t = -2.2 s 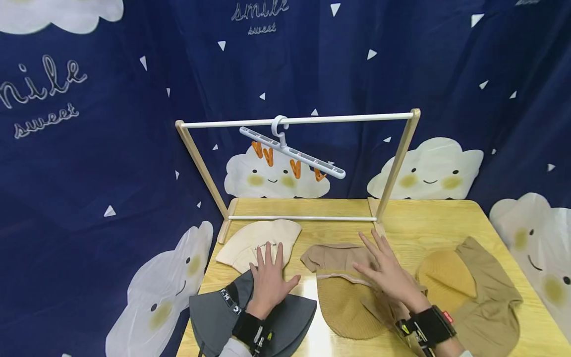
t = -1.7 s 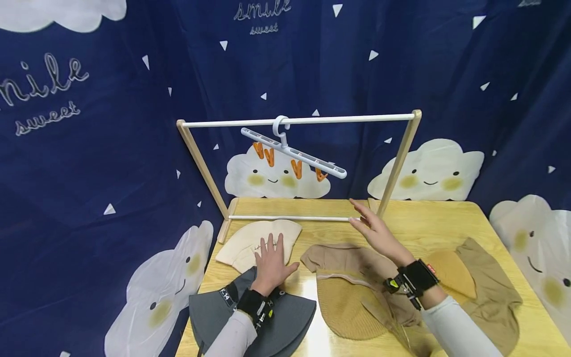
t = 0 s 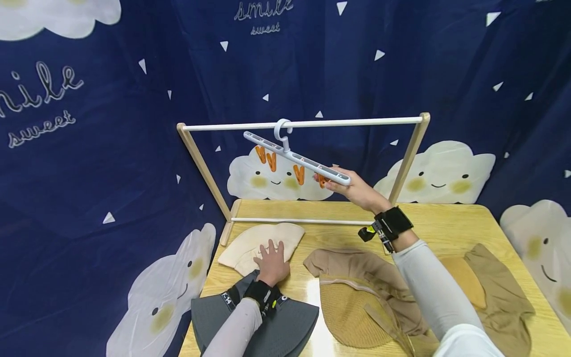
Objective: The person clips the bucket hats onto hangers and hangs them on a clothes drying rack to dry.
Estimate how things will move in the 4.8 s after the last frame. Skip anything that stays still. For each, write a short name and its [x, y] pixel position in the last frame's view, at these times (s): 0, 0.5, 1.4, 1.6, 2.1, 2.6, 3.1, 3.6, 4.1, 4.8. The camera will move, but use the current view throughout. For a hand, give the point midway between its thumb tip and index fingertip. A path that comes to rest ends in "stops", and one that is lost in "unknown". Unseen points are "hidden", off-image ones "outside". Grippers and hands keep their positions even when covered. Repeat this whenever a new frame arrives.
cream bucket hat: [259, 245] [259, 244] [278, 223] [285, 219] [287, 218] [295, 224] [298, 227] [299, 229] stops
left hand: [287, 252] [286, 249] [285, 228] [286, 224] [283, 218] [287, 212] [292, 217] [296, 216] [300, 214] [304, 210]
right hand: [324, 181] [323, 184] [321, 185] [320, 185] [318, 185] [315, 185] [312, 184] stops

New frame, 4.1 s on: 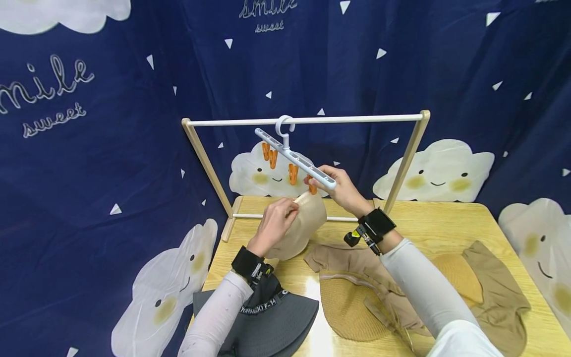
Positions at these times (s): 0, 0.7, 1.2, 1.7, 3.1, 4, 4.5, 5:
cream bucket hat: [302, 225] [304, 225] [306, 225] [310, 222] [323, 225] [328, 230] [327, 210] [315, 215]
left hand: [301, 210] [306, 206] [309, 203] [312, 200] [326, 198] [337, 198] [330, 202] [318, 219]
right hand: [311, 180] [311, 181] [311, 181] [313, 181] [323, 176] [339, 178] [349, 178] [338, 174]

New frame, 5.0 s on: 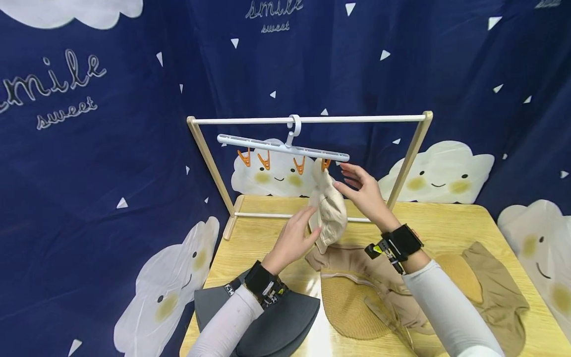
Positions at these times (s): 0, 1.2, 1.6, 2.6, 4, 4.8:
dark gray bucket hat: [266, 317] [266, 317] [266, 317] [254, 294] [250, 271] [263, 248]
left hand: [321, 217] [303, 307] [302, 314] [301, 309] [287, 262] [276, 219]
right hand: [341, 173] [306, 161] [300, 163] [302, 164] stops

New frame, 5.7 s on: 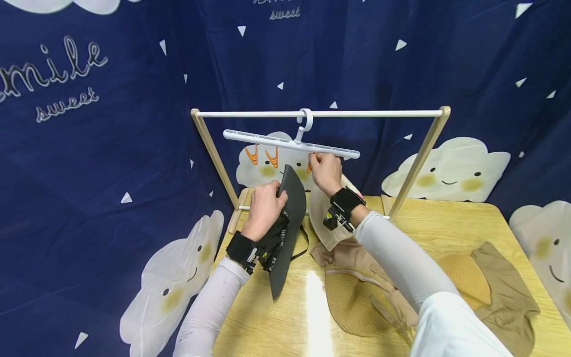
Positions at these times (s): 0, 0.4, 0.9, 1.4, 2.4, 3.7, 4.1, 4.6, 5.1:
dark gray bucket hat: [285, 230] [290, 228] [296, 227] [297, 227] [298, 227] [306, 227] [312, 233] stops
left hand: [285, 192] [294, 188] [304, 185] [306, 183] [309, 183] [313, 181] [316, 177] [317, 178] [315, 184]

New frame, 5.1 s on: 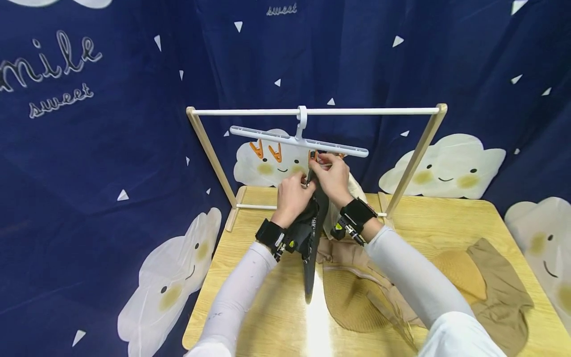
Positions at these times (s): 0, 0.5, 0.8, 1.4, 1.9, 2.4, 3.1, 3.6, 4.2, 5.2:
pinkish tan sun hat with straw brim: [364, 284] [364, 284] [364, 284] [364, 284] [364, 284] [364, 284] [368, 285] [368, 286] [373, 288] [379, 301]
left hand: [312, 182] [298, 175] [279, 168] [258, 158] [273, 161] [278, 154] [275, 146] stops
right hand: [317, 159] [333, 172] [353, 190] [383, 223] [390, 241] [383, 247] [367, 248] [369, 250] [373, 245] [371, 259]

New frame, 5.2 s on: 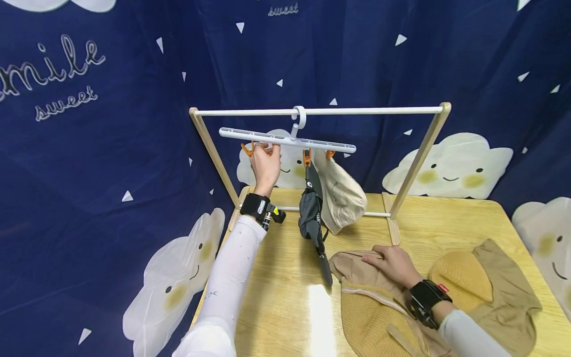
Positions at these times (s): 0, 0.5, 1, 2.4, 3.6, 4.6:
pinkish tan sun hat with straw brim: [380, 301] [379, 300] [373, 295] [303, 298] [273, 265] [276, 243]
pale blue hanger with orange clips: [290, 141] [287, 141] [297, 143] [304, 142] stops
left hand: [276, 143] [277, 150] [284, 156] [295, 157] stops
right hand: [374, 259] [373, 256] [371, 252] [323, 259] [307, 222] [308, 206]

